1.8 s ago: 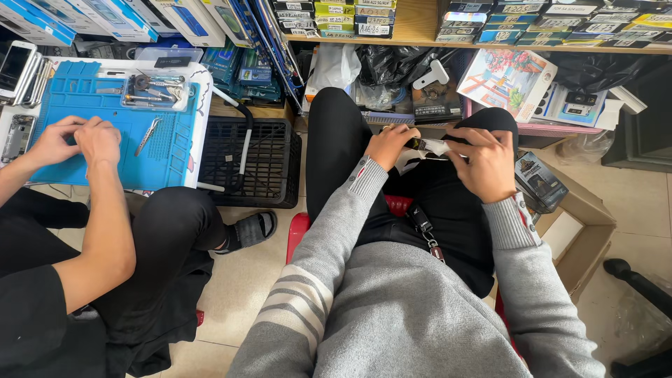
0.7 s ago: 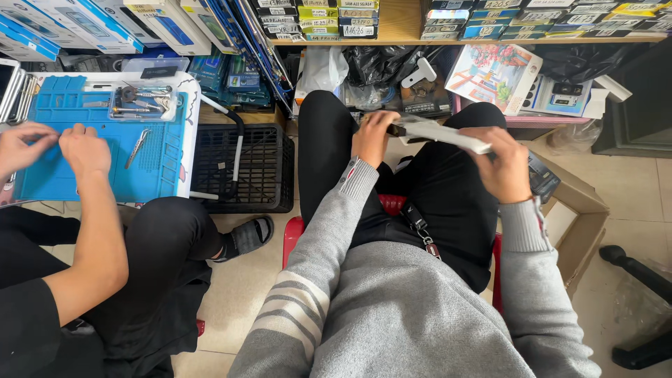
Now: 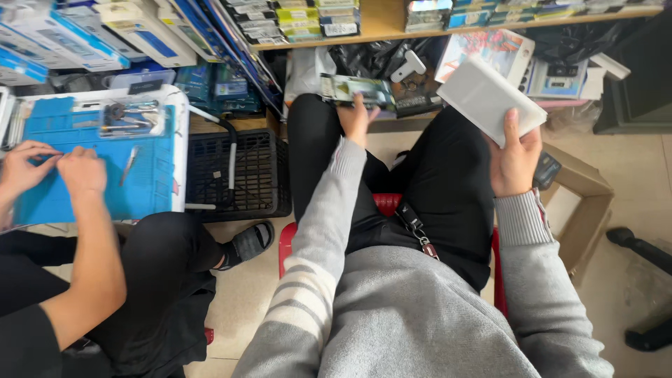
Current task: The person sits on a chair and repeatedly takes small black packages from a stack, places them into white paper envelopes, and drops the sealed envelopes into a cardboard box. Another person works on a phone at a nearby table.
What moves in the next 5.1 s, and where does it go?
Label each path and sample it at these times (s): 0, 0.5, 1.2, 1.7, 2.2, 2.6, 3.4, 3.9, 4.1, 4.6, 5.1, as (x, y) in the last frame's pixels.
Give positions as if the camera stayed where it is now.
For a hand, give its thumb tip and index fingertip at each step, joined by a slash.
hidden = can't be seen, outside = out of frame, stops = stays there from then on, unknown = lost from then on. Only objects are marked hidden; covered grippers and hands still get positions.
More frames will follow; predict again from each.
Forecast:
stack of white paper envelopes: (490, 101) (487, 99) (468, 106) (412, 140) (395, 148) (400, 152) (413, 143) (413, 169) (416, 165) (415, 159) (412, 155)
left hand: (359, 92)/(346, 95) (352, 95)/(351, 108) (471, 144)/(450, 76) (405, 118)/(421, 108) (373, 117)/(388, 113) (379, 117)/(393, 114) (393, 121)/(386, 131) (408, 142)/(432, 183) (412, 144)/(436, 177) (417, 152)/(435, 163) (412, 143)/(432, 157)
right hand: (513, 104)/(515, 100) (511, 108)/(504, 109) (491, 108)/(474, 115) (465, 136)/(428, 172) (409, 169)/(407, 156) (417, 163)/(416, 160) (427, 150)/(431, 136) (435, 150)/(432, 141) (433, 148)/(444, 128) (448, 137)/(463, 133) (455, 133)/(456, 135)

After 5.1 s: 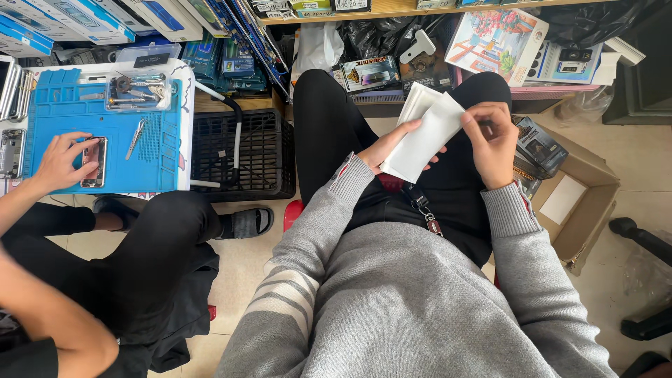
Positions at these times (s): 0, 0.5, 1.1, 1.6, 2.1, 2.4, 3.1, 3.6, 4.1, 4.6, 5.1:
stack of white paper envelopes: (421, 133) (420, 137) (423, 138) (424, 139) (421, 135) (418, 134) (403, 120) (412, 126) (416, 130) stops
black screen protector: hidden hidden (472, 108) (535, 98) (452, 125) (448, 124) (428, 103) (434, 115) (460, 113) (521, 90) (530, 90)
white paper envelope: (425, 139) (422, 144) (426, 149) (426, 148) (422, 145) (420, 146) (406, 134) (414, 139) (419, 138) (432, 147) (434, 147)
left hand: (422, 120)/(441, 136) (424, 127)/(442, 145) (424, 129)/(443, 151) (416, 128)/(444, 145) (426, 117)/(449, 137) (429, 122)/(447, 139) (404, 104)/(424, 111) (418, 116)/(438, 130) (422, 121)/(441, 131) (425, 141)/(430, 130) (439, 141)/(429, 129)
right hand: (465, 111)/(466, 113) (459, 123)/(456, 121) (487, 103)/(484, 104) (581, 95)/(576, 98) (483, 105)/(486, 100) (482, 105)/(484, 99) (409, 144)/(407, 112) (445, 124)/(445, 93) (482, 107)/(493, 101) (543, 98)/(550, 105) (552, 101)/(561, 101)

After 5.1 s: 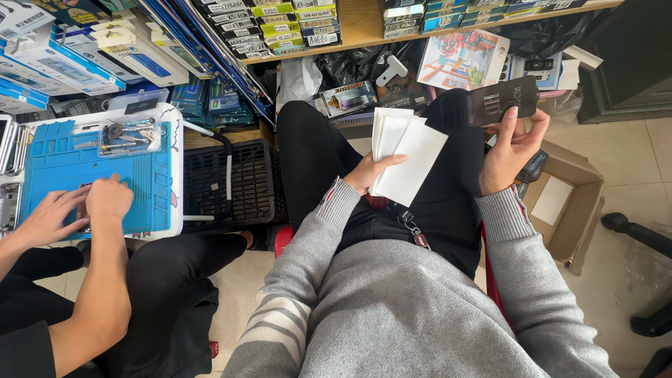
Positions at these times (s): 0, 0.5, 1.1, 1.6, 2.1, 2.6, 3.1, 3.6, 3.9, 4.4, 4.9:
black screen protector: (494, 104) (486, 106) (473, 111) (455, 116) hidden hidden hidden hidden hidden hidden hidden
white paper envelope: (412, 164) (412, 165) (410, 167) (411, 164) (404, 159) (413, 156) (424, 149) (428, 152) (418, 155) (497, 119) (562, 214)
left hand: (415, 158)/(406, 147) (417, 158)/(408, 149) (416, 160)/(407, 150) (412, 154)/(406, 149) (406, 142)/(400, 140) (402, 138)/(397, 136) (388, 140)/(386, 145) (394, 133)/(386, 134) (407, 143)/(397, 136) (397, 144)/(407, 138) (408, 153)/(411, 147)
right hand: (515, 112)/(523, 112) (508, 112)/(516, 110) (502, 112)/(507, 108) (469, 121)/(482, 102) (419, 148)/(428, 131) (427, 140)/(438, 118) (442, 133)/(454, 115) (449, 130)/(455, 114) (435, 131)/(447, 118) (509, 118)/(513, 107) (562, 221)/(566, 229)

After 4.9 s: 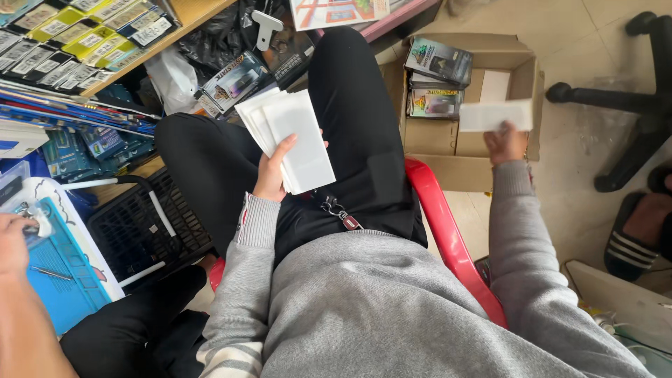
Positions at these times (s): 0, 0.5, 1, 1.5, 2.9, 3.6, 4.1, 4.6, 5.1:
white paper envelope: (496, 117) (535, 97) (473, 136) stops
left hand: (295, 136)/(304, 122) (302, 140)/(307, 127) (312, 133)/(306, 128) (301, 134)/(299, 125) (265, 124)/(306, 131) (267, 127)/(306, 130) (275, 128)/(308, 129) (272, 127)/(311, 138) (272, 127)/(308, 136)
right hand: (501, 120)/(507, 127) (549, 93)/(548, 88) (516, 111)/(523, 113) (288, 105)/(284, 95) (295, 98)/(296, 97) (306, 85)/(306, 102) (306, 109)/(300, 111) (311, 85)/(310, 89) (321, 73)/(317, 79)

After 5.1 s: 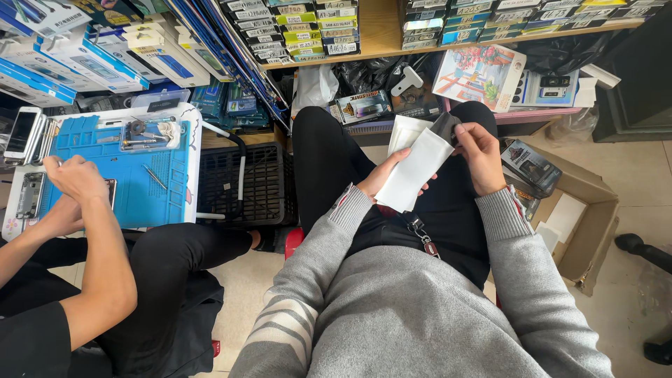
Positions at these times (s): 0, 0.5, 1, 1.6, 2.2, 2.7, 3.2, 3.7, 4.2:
stack of white paper envelopes: (408, 159) (410, 159) (401, 158) (399, 160) (397, 157) (382, 149) (390, 153) (397, 157) (395, 149)
black screen protector: (445, 127) (468, 118) (451, 135) (421, 148) (415, 145) (397, 133) (410, 140) (425, 142) (488, 112)
white paper envelope: (414, 171) (413, 170) (405, 164) (401, 171) (399, 167) (388, 158) (394, 164) (403, 167) (417, 168)
left hand: (411, 147)/(430, 167) (409, 145)/(429, 167) (398, 143)/(418, 157) (407, 142)/(429, 157) (403, 143)/(421, 156) (379, 123)/(403, 132) (391, 137)/(417, 152) (405, 143)/(426, 155) (422, 154)/(408, 153)
right hand: (459, 128)/(452, 131) (498, 115)/(494, 120) (477, 118)/(474, 121) (445, 132)/(443, 133) (415, 150)/(420, 116) (386, 179)/(381, 148) (419, 152)/(414, 122) (442, 133)/(447, 144) (511, 113)/(511, 114)

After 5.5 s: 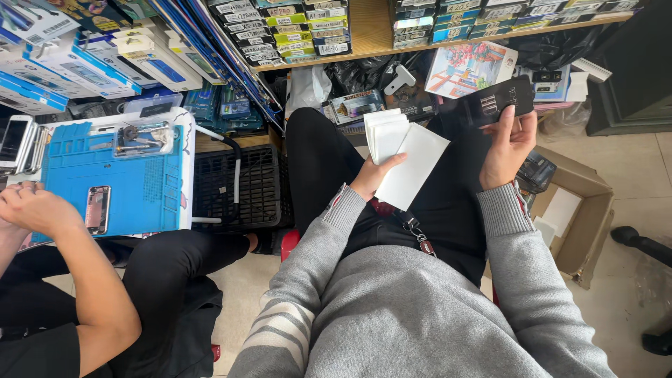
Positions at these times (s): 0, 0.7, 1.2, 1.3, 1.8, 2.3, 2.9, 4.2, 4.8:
stack of white paper envelopes: (387, 147) (387, 147) (387, 146) (387, 146) (380, 141) (379, 151) (383, 153) (393, 163) (390, 156)
black screen protector: (489, 105) (467, 113) (453, 119) (449, 119) hidden hidden hidden hidden hidden
white paper envelope: (413, 166) (412, 167) (413, 167) (412, 167) (406, 161) (433, 141) (671, 185) hidden (533, 238)
left hand: (417, 155)/(400, 152) (417, 157)/(401, 151) (415, 153)/(402, 149) (413, 151)/(400, 147) (408, 145)/(399, 141) (405, 152)/(394, 146) (396, 150)/(398, 140) (399, 150)/(407, 149) (402, 144)/(398, 145)
right hand: (510, 109)/(510, 106) (489, 110)/(488, 107) (462, 121)/(473, 105) (456, 122)/(469, 101) (418, 153)/(424, 131) (432, 148)/(438, 143) outside (550, 202)/(552, 203) (409, 139)/(410, 130)

